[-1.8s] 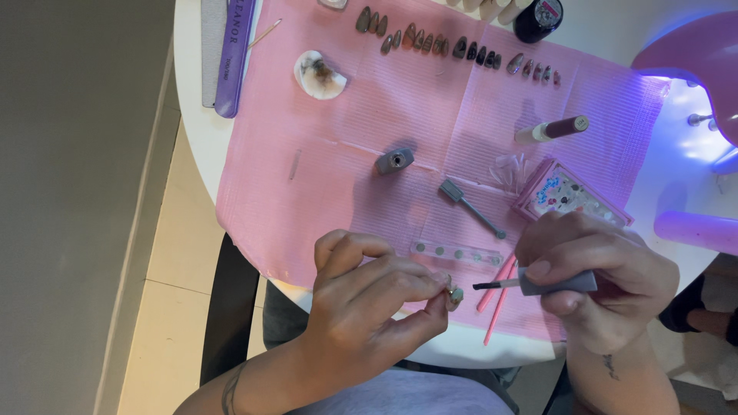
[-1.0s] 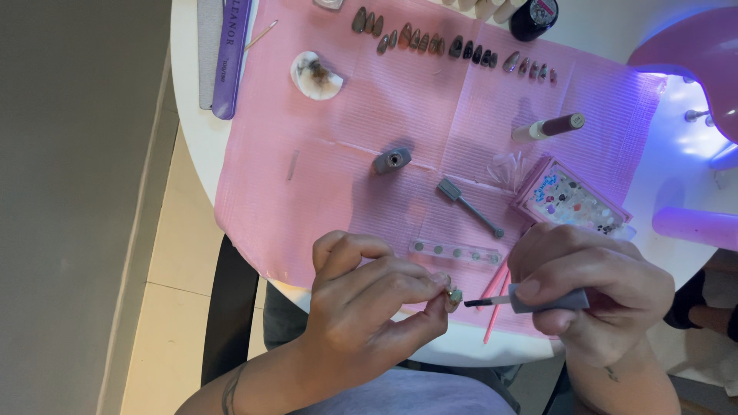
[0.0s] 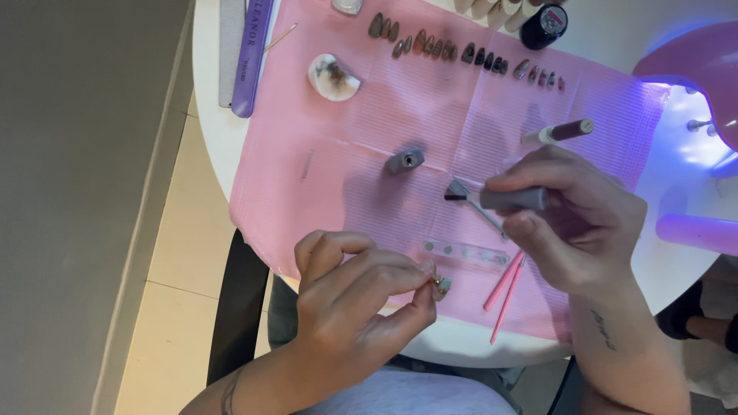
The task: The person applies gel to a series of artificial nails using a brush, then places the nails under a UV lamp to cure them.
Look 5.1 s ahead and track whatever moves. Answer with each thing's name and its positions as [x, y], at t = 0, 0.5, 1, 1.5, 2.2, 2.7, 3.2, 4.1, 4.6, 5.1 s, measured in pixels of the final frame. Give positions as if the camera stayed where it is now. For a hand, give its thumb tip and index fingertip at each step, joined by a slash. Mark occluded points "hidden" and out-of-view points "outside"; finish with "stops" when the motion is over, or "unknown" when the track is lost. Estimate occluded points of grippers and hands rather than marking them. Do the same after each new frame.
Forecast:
gray gel polish brush cap: [512, 199] [461, 170] [429, 160] [421, 158] stops
artificial nail on small gold stand: [442, 285] [406, 269] [402, 246] [425, 248] [690, 198] [686, 121] [689, 118] hidden hidden hidden
artificial nail on small gold stand: hidden hidden hidden hidden hidden hidden hidden [736, 203] [472, 244] [450, 232]
pink UV nail lamp: [700, 75] [700, 75] [700, 75] [700, 75] [712, 79] outside outside outside [713, 67] [713, 67]
left hand: [425, 268]/[420, 284] [390, 250]/[382, 271] [388, 235]/[381, 250] [419, 240]/[415, 244] [666, 199]/[662, 192] [651, 118]/[645, 118] [668, 108]/[652, 102] [728, 199]/[726, 200] [467, 241]/[470, 243] [455, 228]/[441, 231]
right hand: [508, 211]/[500, 180] [446, 173]/[444, 162] [415, 165]/[413, 153] [408, 188]/[422, 114] [728, 171]/outside outside outside outside [682, 125]/outside [436, 171]/[437, 124]

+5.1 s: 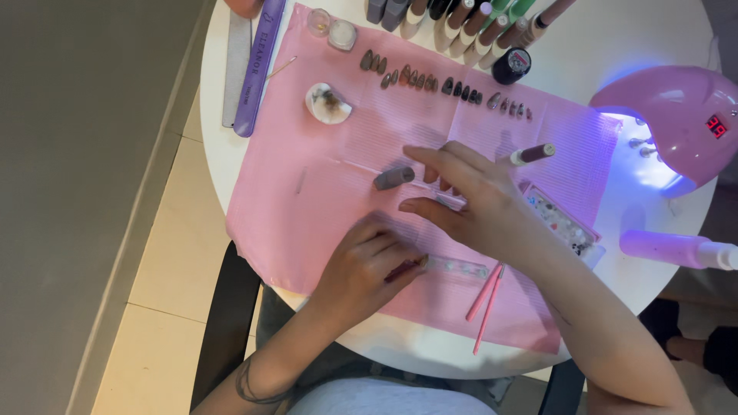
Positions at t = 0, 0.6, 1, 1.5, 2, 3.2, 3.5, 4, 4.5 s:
gray gel polish brush cap: [401, 175] [417, 170] [441, 166] [496, 184] [452, 189] [441, 169] [496, 194] [502, 260] [508, 267]
artificial nail on small gold stand: [422, 262] [425, 262] [425, 266] [422, 265] [412, 245] [404, 239] [414, 239] [443, 251] [442, 253]
left hand: [427, 259]/[413, 261] [425, 264]/[418, 259] [423, 262]/[420, 258] [423, 259]/[423, 256] [410, 245]/[410, 237] [398, 237]/[396, 233] [404, 236]/[406, 231] [428, 238]/[432, 237] [429, 239]/[435, 237]
right hand: [408, 202]/[408, 158] [413, 177]/[407, 162] [441, 168]/[437, 152] [496, 186]/[487, 170] [439, 189]/[443, 182] [428, 169]/[430, 162] [490, 198]/[487, 184] [489, 265]/[490, 250] [488, 272]/[495, 254]

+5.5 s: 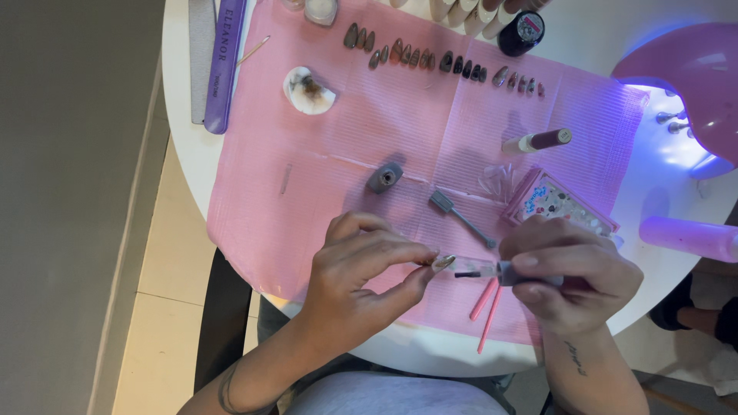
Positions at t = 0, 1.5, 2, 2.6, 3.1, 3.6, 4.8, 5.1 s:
gray gel polish brush cap: [528, 274] [511, 272] [508, 262] [534, 261] [522, 265] [515, 213] [471, 183] [475, 241]
artificial nail on small gold stand: [443, 263] [442, 264] [445, 268] [444, 275] [448, 279] [424, 265] [380, 235] [399, 253]
left hand: [438, 262]/[431, 256] [428, 256]/[429, 256] [431, 257]/[432, 256] [432, 260]/[438, 258] [435, 261]/[441, 262] [414, 251]/[412, 249] [383, 241]/[372, 234] [402, 263]/[391, 252]
right hand: [520, 283]/[518, 260] [492, 280]/[503, 267] [493, 268]/[497, 255] [518, 265]/[520, 252] [504, 269]/[504, 257] [497, 216]/[506, 196] [465, 182]/[459, 171] [467, 243]/[465, 233]

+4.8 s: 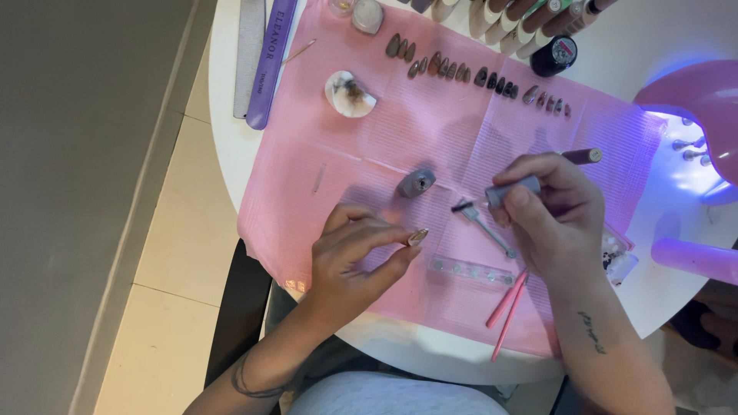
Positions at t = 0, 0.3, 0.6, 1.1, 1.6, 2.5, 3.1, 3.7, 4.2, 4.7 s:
gray gel polish brush cap: [512, 193] [514, 247] [511, 253] [519, 243] [514, 263] [500, 255] [525, 228] [500, 246] [508, 208] [452, 185]
artificial nail on small gold stand: [417, 237] [438, 254] [446, 262] [447, 263] [449, 262] [449, 271] [445, 272] [437, 272] [437, 273] [425, 270]
left hand: [418, 244]/[410, 236] [438, 265]/[430, 254] [443, 270]/[438, 261] [442, 270]/[438, 260] [442, 269]/[438, 259] [439, 267]/[435, 257] [436, 264]/[431, 258] [426, 260]/[426, 255] [423, 260]/[420, 255] [416, 258]/[410, 254]
right hand: [507, 191]/[500, 180] [506, 250]/[503, 240] [500, 255]/[498, 245] [511, 244]/[507, 237] [501, 263]/[496, 252] [489, 265]/[491, 242] [519, 231]/[508, 218] [484, 254]/[489, 232] [488, 205]/[500, 196] [429, 189]/[447, 179]

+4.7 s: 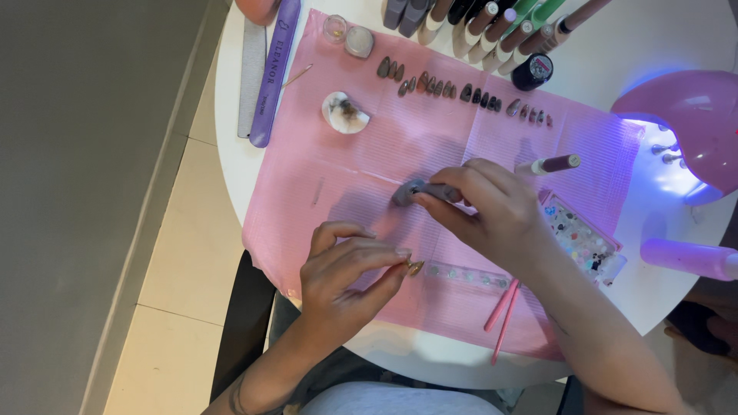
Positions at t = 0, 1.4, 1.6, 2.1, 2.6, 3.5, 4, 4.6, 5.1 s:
gray gel polish brush cap: [439, 191] [405, 213] [405, 213] [405, 213] [405, 213] [405, 213] [405, 213] [405, 213] [412, 197]
artificial nail on small gold stand: [415, 267] [706, 222] [720, 204] [728, 194] [728, 196] [728, 196] hidden hidden hidden
artificial nail on small gold stand: hidden hidden hidden hidden hidden [674, 145] [700, 354] [414, 272] [396, 243]
pink UV nail lamp: [691, 123] outside outside outside outside [735, 119] [700, 144] [685, 141] [685, 141]
left hand: [410, 261]/[403, 257] [649, 219]/[647, 210] [667, 202]/[661, 195] [675, 190]/[656, 190] [626, 150]/[622, 137] [677, 149]/[669, 144] [685, 352]/[704, 344] [422, 276]/[415, 265] [402, 246]/[394, 236]
right hand: [419, 197]/[436, 187] outside outside outside outside outside [712, 224]/outside [493, 229]/[494, 202] [418, 204]/[413, 186]

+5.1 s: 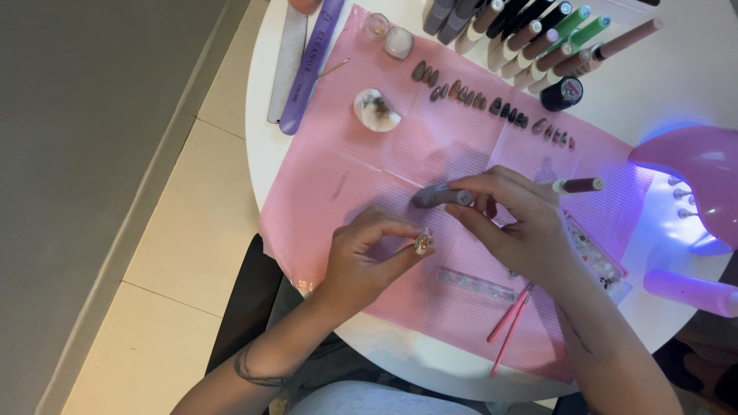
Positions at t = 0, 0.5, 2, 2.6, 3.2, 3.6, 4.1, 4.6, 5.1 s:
gray gel polish brush cap: [453, 197] [446, 191] [454, 199] [513, 186] [481, 200] [453, 199] [469, 188] [546, 228] [585, 280]
artificial nail on small gold stand: [423, 242] [436, 240] [436, 243] [436, 247] [436, 240] [434, 239] [433, 242] [445, 260] [491, 271]
left hand: [429, 246]/[423, 235] [432, 236]/[425, 236] [434, 237]/[427, 236] [434, 242]/[431, 239] [432, 237]/[432, 233] [431, 237]/[430, 234] [430, 239]/[429, 236] [442, 253]/[447, 251] [482, 266]/[489, 260]
right hand: [450, 206]/[448, 188] [443, 198]/[442, 182] [442, 199]/[446, 190] [514, 177]/[506, 170] [463, 197]/[472, 185] [442, 198]/[446, 190] [462, 182]/[471, 180] [538, 227]/[532, 210] [573, 298]/[574, 281]

